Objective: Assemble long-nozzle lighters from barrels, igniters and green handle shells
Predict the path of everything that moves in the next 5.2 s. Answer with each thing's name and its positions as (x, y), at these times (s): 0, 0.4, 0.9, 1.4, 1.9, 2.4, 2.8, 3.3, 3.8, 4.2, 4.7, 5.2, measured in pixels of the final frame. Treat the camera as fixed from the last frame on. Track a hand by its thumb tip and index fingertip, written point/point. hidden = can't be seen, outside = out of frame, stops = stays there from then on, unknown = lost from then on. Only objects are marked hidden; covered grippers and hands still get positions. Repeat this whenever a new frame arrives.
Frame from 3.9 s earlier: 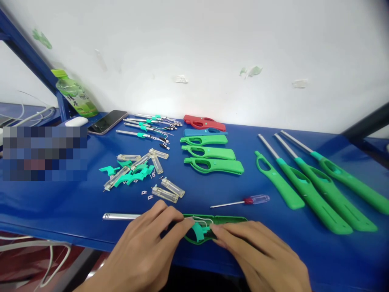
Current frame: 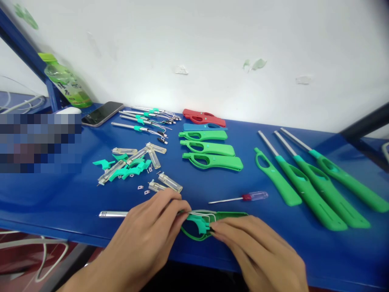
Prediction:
green handle shell, lower half: (217, 218) (217, 217) (218, 218) (219, 219) (219, 218) (221, 226) (218, 228) stops
metal barrel with teal collar and wires: (124, 214) (124, 215) (127, 214) (136, 210) (144, 209) (143, 211) (152, 213) stops
clear gas tank: (171, 183) (171, 183) (171, 183) (171, 183) (171, 183) (171, 183) (171, 183) (171, 183) (171, 183) (164, 180) (204, 173) (210, 173)
small metal valve lever: (140, 187) (140, 187) (140, 187) (140, 187) (140, 187) (140, 187) (140, 187) (140, 187) (140, 187) (140, 188) (153, 186) (173, 182)
left hand: (183, 210)/(190, 211) (179, 222)/(193, 216) (169, 220)/(192, 213) (177, 225)/(195, 217) (181, 227)/(203, 218) (175, 229)/(199, 216) (156, 219)/(177, 212) (160, 219)/(177, 218) (141, 173)/(149, 172) (133, 183)/(139, 186) (136, 180)/(138, 189) (168, 183)/(171, 189)
right hand: (230, 234)/(214, 235) (229, 231)/(213, 231) (234, 233)/(216, 232) (227, 228)/(220, 228) (235, 227)/(223, 231) (216, 240)/(208, 232) (215, 239)/(204, 228) (215, 239)/(204, 229) (202, 198)/(192, 195) (169, 181)/(172, 181) (208, 174)/(207, 176) (213, 175)/(205, 182)

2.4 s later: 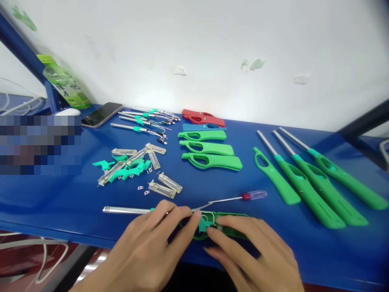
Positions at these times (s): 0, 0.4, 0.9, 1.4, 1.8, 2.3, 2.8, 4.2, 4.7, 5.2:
metal barrel with teal collar and wires: (143, 212) (152, 213) stops
clear gas tank: (171, 183) (171, 183) (171, 183) (171, 183) (164, 180) (203, 172) (209, 173) (191, 183) (187, 185) (189, 191)
small metal valve lever: (140, 187) (140, 187) (140, 187) (140, 187) (140, 189) (153, 186) (172, 183) (178, 177) (173, 182) (179, 188)
left hand: (175, 229)/(198, 215) (156, 219)/(177, 212) (159, 219)/(177, 218) (140, 173)/(149, 173) (133, 183)/(138, 186) (135, 180)/(138, 190) (168, 183)/(171, 189) (157, 181)/(161, 198) (153, 184)/(144, 215) (156, 187)/(160, 218)
right hand: (215, 239)/(208, 231) (215, 238)/(203, 227) (215, 238)/(204, 228) (201, 198)/(191, 195) (169, 181)/(172, 181) (207, 173)/(206, 176) (212, 175)/(204, 182) (191, 187)/(186, 201) (188, 189)/(191, 211) (192, 194)/(199, 219)

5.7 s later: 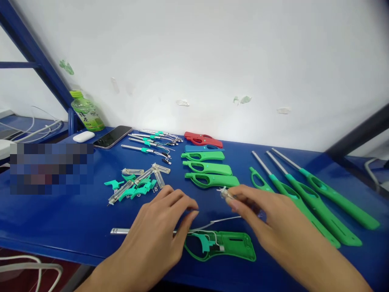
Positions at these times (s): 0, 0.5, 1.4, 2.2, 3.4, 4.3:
green handle shell, lower half: (222, 244) (226, 244) (203, 241) (201, 242) (226, 238) (224, 242)
metal barrel with teal collar and wires: (126, 231) (129, 231) (137, 229) (136, 230) (151, 229) (151, 228)
clear gas tank: (230, 197) (228, 213) (227, 245) (229, 262) (249, 231) (230, 231)
small metal valve lever: (220, 191) (216, 207) (225, 249) (224, 267) (232, 223) (218, 229)
left hand: (193, 209)/(198, 213) (192, 220)/(196, 232) (186, 220)/(192, 226) (186, 222)/(193, 226) (202, 225)/(217, 223) (203, 227)/(216, 227)
right hand: (228, 200)/(223, 203) (227, 214)/(230, 227) (210, 237)/(217, 247) (211, 243)/(220, 262) (234, 224)/(237, 226) (227, 229)/(221, 224)

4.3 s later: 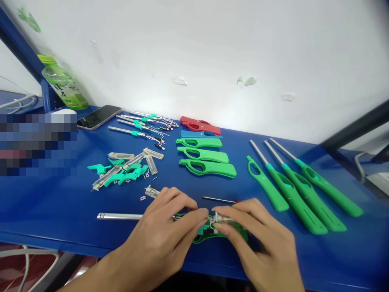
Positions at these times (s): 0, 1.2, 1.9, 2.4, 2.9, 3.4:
left hand: (196, 215)/(210, 215) (195, 214)/(210, 213) (199, 217)/(209, 223) (194, 221)/(205, 208) (194, 229)/(203, 221) (194, 230)/(203, 222)
right hand: (222, 217)/(215, 212) (224, 217)/(216, 209) (224, 220)/(214, 216) (227, 216)/(225, 214) (226, 218)/(221, 216) (231, 221)/(220, 217)

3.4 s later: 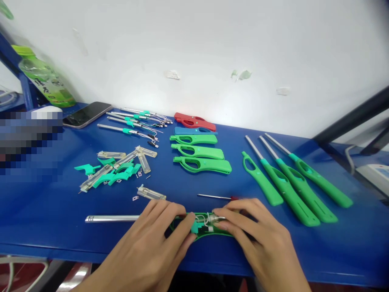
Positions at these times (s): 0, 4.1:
green handle shell, lower half: (214, 228) (200, 239)
metal barrel with teal collar and wires: (131, 218) (94, 223)
green handle shell, cover half: (263, 180) (206, 230)
left hand: (187, 230)/(198, 220) (152, 222)/(171, 215)
right hand: (226, 217)/(215, 214) (229, 243)/(206, 228)

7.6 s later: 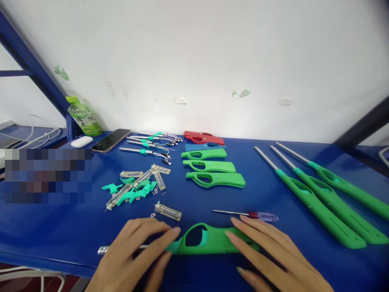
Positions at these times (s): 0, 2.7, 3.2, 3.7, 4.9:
green handle shell, lower half: (216, 250) hidden hidden (214, 236) (216, 246)
metal barrel with teal collar and wires: (141, 247) hidden hidden hidden (129, 254)
green handle shell, cover half: (216, 238) hidden hidden (218, 227) (219, 237)
screwdriver with red and purple handle: (249, 214) hidden hidden (288, 175) hidden

